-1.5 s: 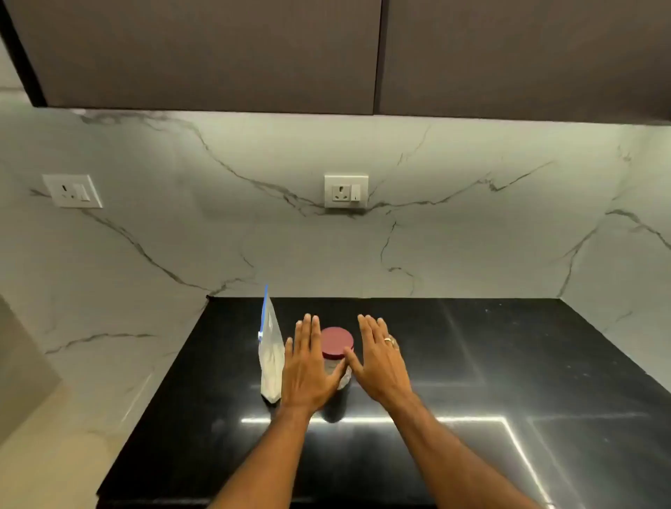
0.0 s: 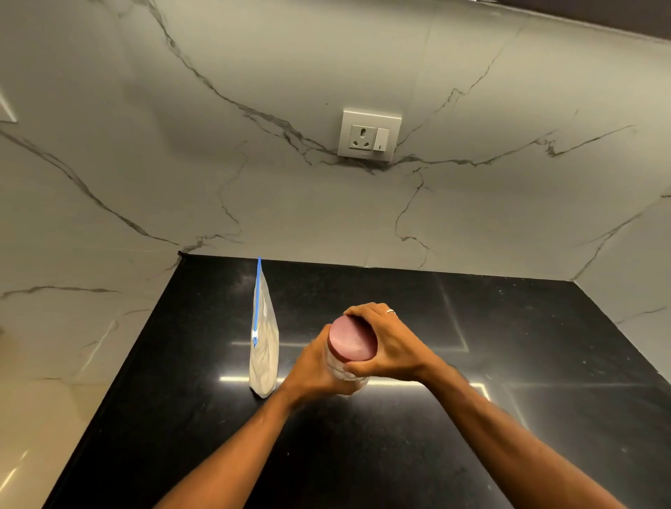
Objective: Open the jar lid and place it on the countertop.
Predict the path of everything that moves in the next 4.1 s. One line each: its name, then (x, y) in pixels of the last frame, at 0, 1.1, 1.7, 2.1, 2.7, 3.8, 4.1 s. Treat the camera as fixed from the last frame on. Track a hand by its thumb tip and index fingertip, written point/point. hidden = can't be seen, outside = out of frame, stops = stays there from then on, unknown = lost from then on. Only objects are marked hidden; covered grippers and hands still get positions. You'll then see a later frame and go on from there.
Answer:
clear patterned jar: (344, 373) (361, 371) (363, 371) (363, 368) (360, 360) (357, 347) (353, 352)
round red jar lid: (352, 338) (369, 336) (369, 336) (369, 333) (366, 327) (361, 318) (358, 321)
left hand: (368, 383)/(348, 322) (389, 380)/(365, 322) (389, 382)/(366, 323) (387, 379)/(365, 321) (386, 372)/(364, 317) (380, 362)/(357, 308) (379, 361)/(356, 309)
right hand: (342, 365)/(345, 312) (351, 362)/(372, 307) (354, 361)/(373, 309) (353, 357)/(371, 302) (350, 352)/(362, 302) (345, 343)/(356, 291) (342, 349)/(350, 288)

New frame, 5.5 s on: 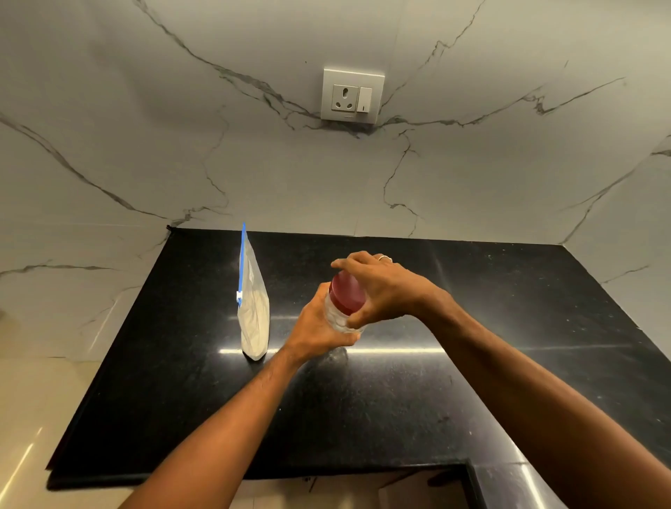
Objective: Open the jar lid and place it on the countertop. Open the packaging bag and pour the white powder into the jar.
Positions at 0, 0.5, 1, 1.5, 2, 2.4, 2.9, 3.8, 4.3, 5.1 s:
round red jar lid: (348, 292) (364, 270) (387, 293) (379, 329) stops
blue-zip bag of white powder: (253, 297) (253, 297) (253, 297) (253, 297) (253, 297) (253, 297) (253, 297) (268, 294) (297, 240) (314, 225)
left hand: (364, 331)/(347, 282) (361, 330)/(345, 281) (358, 337)/(336, 291) (351, 348)/(328, 303) (354, 350)/(333, 300) (338, 356)/(305, 302) (261, 292)/(238, 288) (230, 228)/(228, 217) (265, 165)/(268, 157) (282, 143)/(287, 143)
right hand: (343, 322)/(335, 263) (351, 300)/(353, 244) (372, 307)/(399, 275) (365, 346)/(389, 315) (362, 348)/(386, 317) (373, 330)/(397, 300) (303, 255)/(305, 231) (243, 227)/(234, 215) (268, 161)/(270, 154) (315, 158)/(317, 155)

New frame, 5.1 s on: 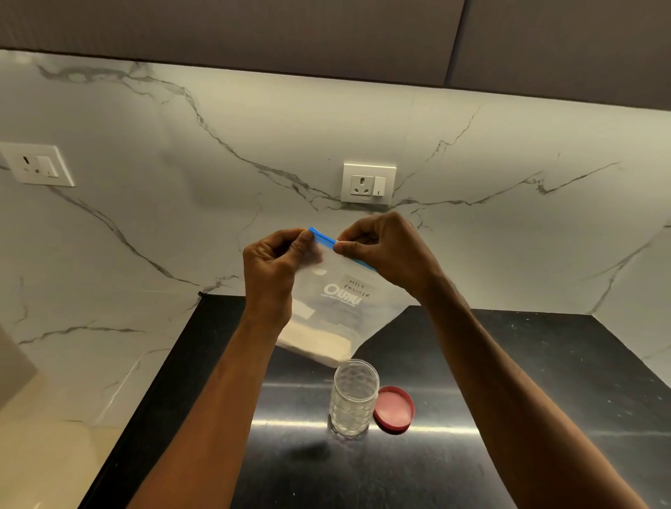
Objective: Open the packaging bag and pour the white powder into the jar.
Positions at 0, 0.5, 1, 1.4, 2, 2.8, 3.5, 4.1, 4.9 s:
blue-zip bag of white powder: (333, 299) (333, 292) (331, 289) (346, 291) (392, 315) (424, 282) (434, 304) (437, 325) (415, 325)
left hand: (308, 235)/(311, 233) (299, 227)/(305, 223) (291, 222)/(296, 221) (302, 229)/(307, 228) (410, 256)/(405, 246) (459, 218)/(458, 219) (391, 251)/(394, 253) (376, 292)/(376, 291) (348, 305)/(351, 301)
right hand: (335, 245)/(337, 241) (361, 250)/(364, 249) (387, 257)/(390, 256) (414, 257)/(414, 254) (416, 247)/(416, 246) (443, 351)/(441, 319) (498, 310)/(485, 298) (491, 312)/(480, 300) (462, 306)/(453, 305)

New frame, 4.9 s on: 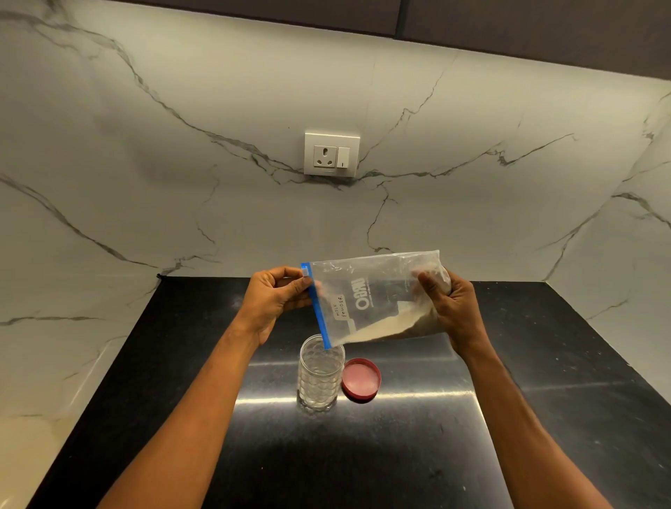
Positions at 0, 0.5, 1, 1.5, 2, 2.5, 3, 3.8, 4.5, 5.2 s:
blue-zip bag of white powder: (377, 297) (369, 294) (360, 301) (359, 300) (361, 300) (362, 298) stops
left hand: (309, 280)/(312, 275) (298, 285)/(302, 279) (289, 296)/(294, 290) stops
right hand: (422, 276)/(413, 275) (413, 271)/(408, 281) (398, 275)/(396, 278) (396, 272)/(395, 273) (401, 276)/(401, 281) (402, 272)/(402, 273) (402, 268)/(402, 271) stops

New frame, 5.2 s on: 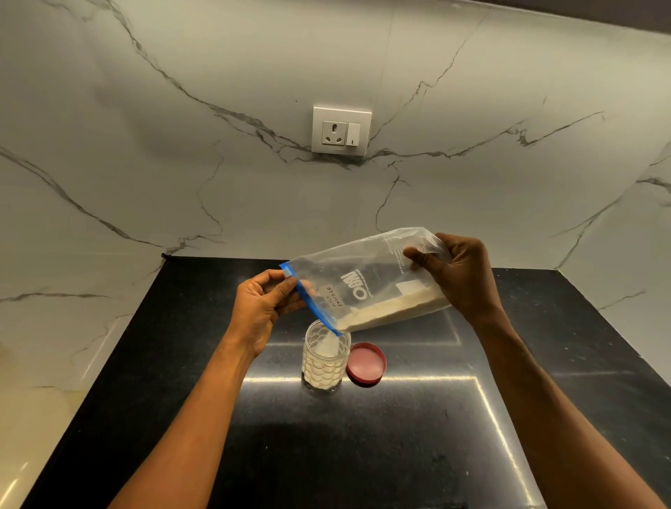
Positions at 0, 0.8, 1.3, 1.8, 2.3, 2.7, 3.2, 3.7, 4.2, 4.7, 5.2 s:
right hand: (410, 250)/(415, 257) (406, 247)/(411, 254) stops

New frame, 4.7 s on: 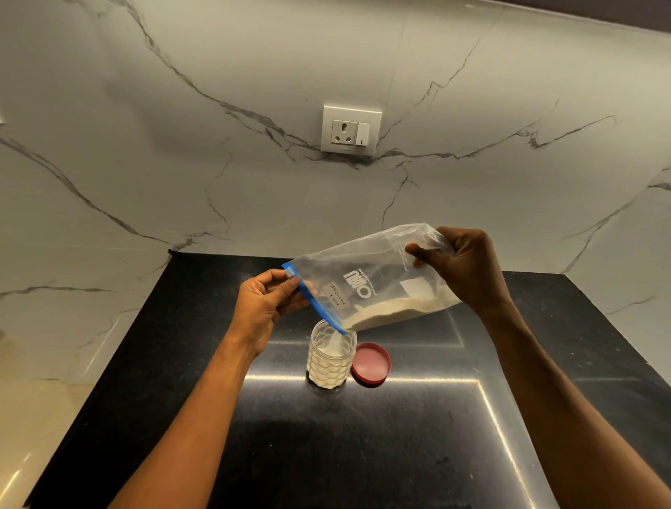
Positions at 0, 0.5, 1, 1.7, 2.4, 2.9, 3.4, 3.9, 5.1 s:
right hand: (413, 245)/(418, 252) (412, 246)/(418, 253) (414, 245)/(418, 251) (413, 243)/(417, 249) (416, 238)/(422, 247) (407, 237)/(414, 246) (408, 236)/(415, 244) (405, 232)/(412, 242) (400, 231)/(406, 235)

